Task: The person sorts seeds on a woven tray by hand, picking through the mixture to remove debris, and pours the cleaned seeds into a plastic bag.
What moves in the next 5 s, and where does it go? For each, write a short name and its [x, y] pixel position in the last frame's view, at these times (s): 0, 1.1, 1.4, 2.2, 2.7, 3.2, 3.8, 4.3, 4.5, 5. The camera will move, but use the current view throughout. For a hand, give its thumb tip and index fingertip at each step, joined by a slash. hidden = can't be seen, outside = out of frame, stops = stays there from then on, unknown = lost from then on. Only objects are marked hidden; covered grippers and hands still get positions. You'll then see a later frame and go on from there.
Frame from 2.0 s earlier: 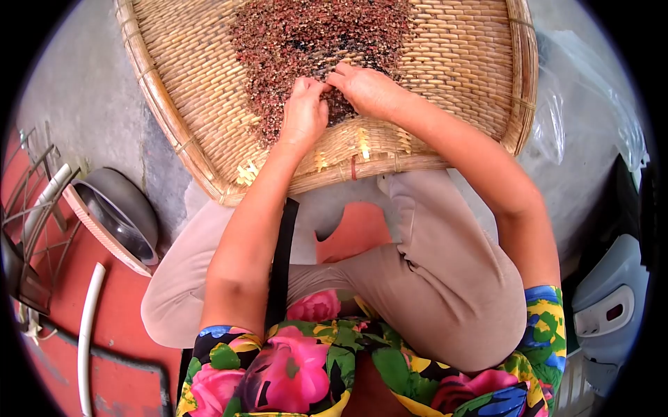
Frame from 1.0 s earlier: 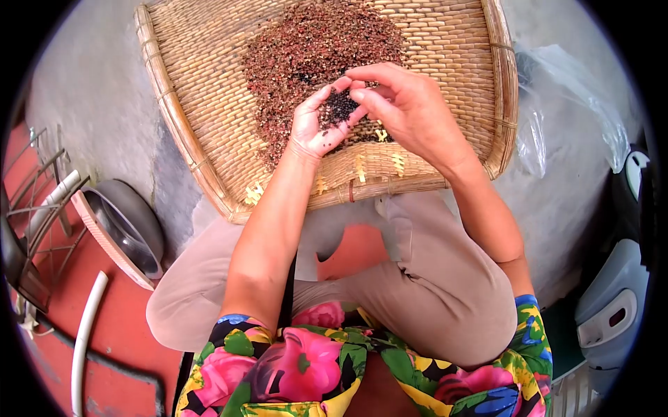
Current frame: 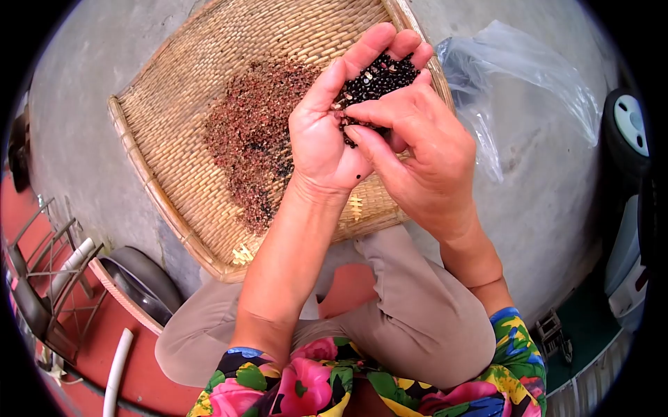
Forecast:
handful of black seeds: [374, 88] [342, 82] [341, 79] [358, 78] [358, 80] [354, 84] [360, 85] [366, 86] stops
left hand: [332, 56]/[381, 23] [289, 43]/[351, 7] [285, 43]/[347, 5] [301, 45]/[373, 6] [299, 40]/[376, 2] [298, 33]/[364, 7] [298, 41]/[363, 11] [304, 47]/[380, 10] [311, 35]/[379, 12] [309, 50]/[393, 14]
right hand: [360, 137]/[362, 108] [369, 151]/[356, 138] [364, 134]/[355, 110] [347, 140]/[335, 117] [361, 137]/[348, 126] [380, 145]/[365, 125] [389, 133]/[380, 113] [365, 148]/[349, 125] [386, 134]/[374, 106] [372, 122]/[367, 106]

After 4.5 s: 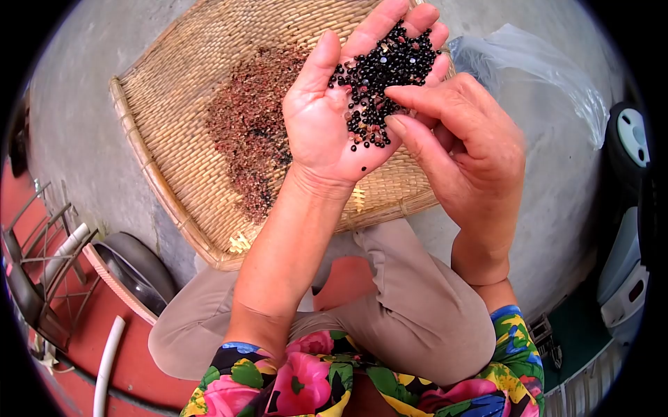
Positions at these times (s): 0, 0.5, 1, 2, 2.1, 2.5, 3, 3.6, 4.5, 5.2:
handful of black seeds: [383, 76] [388, 75] [386, 73] [373, 79] [376, 81] [379, 78] [382, 75] [373, 73] [384, 93] [385, 84]
left hand: [336, 15]/[401, 2] [332, 30]/[417, 5] [330, 35]/[406, 15] [316, 23]/[388, 1] [316, 26]/[395, 0] unknown
right hand: [404, 121]/[396, 91] [390, 108]/[388, 90] [391, 105]/[395, 94] [428, 147]/[429, 137] [407, 124]/[410, 110] [418, 132]/[422, 124] [375, 140]/[374, 120] [392, 121]/[395, 113] [408, 74]/[411, 52] [448, 96]/[449, 78]

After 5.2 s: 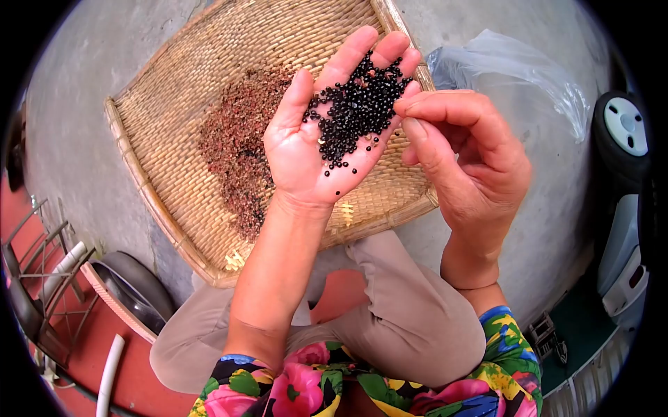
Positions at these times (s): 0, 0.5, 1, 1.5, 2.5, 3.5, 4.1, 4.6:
handful of black seeds: [357, 107] [363, 118] [357, 116] [352, 115] [348, 128] [347, 126] [343, 121] [349, 120]
left hand: [294, 64]/[369, 29] [319, 68]/[381, 43] unknown
right hand: [414, 114]/[413, 97] [409, 100]/[408, 83] [394, 95]/[392, 75] [392, 123]/[385, 103] [385, 103]/[378, 84] [389, 110]/[388, 100] [386, 99]/[380, 79] [402, 94]/[405, 81]

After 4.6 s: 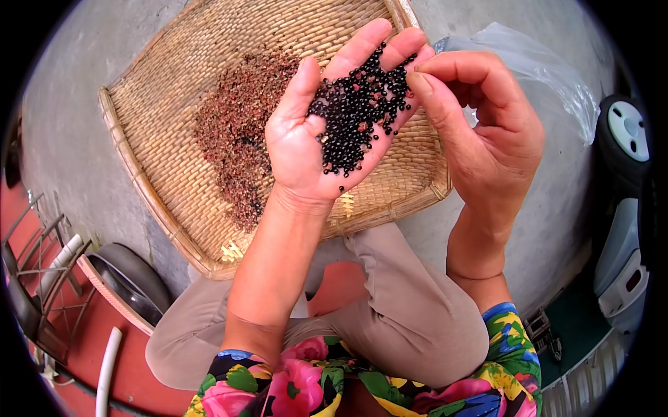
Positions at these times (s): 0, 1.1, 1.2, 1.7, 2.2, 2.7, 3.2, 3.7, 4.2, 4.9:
handful of black seeds: [358, 105] [350, 116] [350, 117] [351, 120] [351, 113] [354, 117] [347, 125] [347, 109] [348, 109] [354, 112]
left hand: [297, 53]/[378, 23] [294, 56]/[384, 27] [293, 57]/[382, 27] [292, 61]/[386, 37] [297, 54]/[380, 26] [301, 62]/[394, 39] [291, 61]/[386, 33] [293, 50]/[375, 24] stops
right hand: [418, 79]/[423, 65] [379, 88]/[377, 72] [379, 88]/[382, 76] [374, 90]/[364, 64] [394, 116]/[394, 96] [391, 74]/[393, 73] [372, 92]/[367, 78] [402, 115]/[410, 100] [427, 118]/[436, 111] [407, 111]/[414, 101]

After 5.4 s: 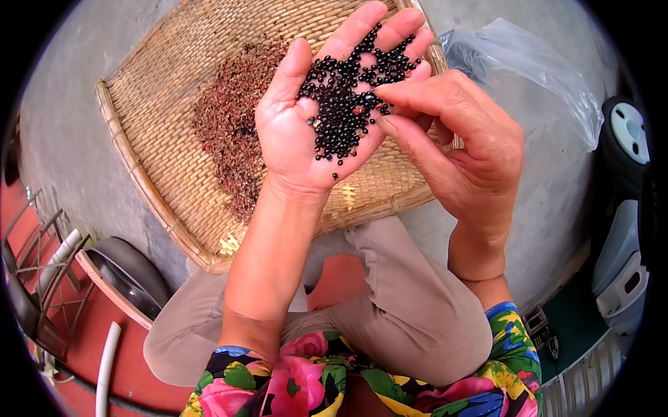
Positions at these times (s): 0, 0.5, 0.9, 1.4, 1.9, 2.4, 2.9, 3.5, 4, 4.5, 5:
handful of black seeds: [347, 94] [341, 96] [341, 91] [344, 94] [346, 97] [349, 100] [343, 93] [350, 95] [359, 106] [349, 95] [343, 82]
right hand: [398, 117]/[397, 100] [376, 115]/[369, 102] [412, 145]/[407, 128] [409, 101]/[416, 83] [411, 102]/[416, 93] [391, 81]/[385, 65] [427, 127]/[433, 108] [400, 123]/[401, 111] [405, 70]/[404, 60] [428, 88]/[438, 92] [372, 95]/[358, 75]

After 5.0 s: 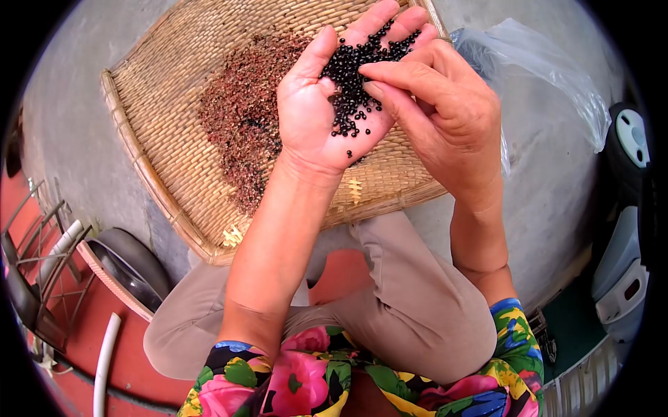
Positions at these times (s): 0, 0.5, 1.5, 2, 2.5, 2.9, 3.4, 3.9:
handful of black seeds: [357, 73] [366, 72] [369, 68] [362, 61] [416, 82] [398, 88] [403, 96] [398, 99]
left hand: [320, 23]/[391, 1] [331, 17]/[398, 1] [324, 5]/outside [301, 15]/outside [254, 73]/outside [385, 276]/outside [408, 65]/[420, 45] [385, 79]/[389, 67]
right hand: [385, 87]/[373, 66] [376, 125]/[378, 113] [448, 80]/[483, 57] [412, 100]/[418, 97] [440, 36]/[403, 9] [428, 40]/[394, 14] [423, 48]/[385, 21] [425, 46]/[366, 22]

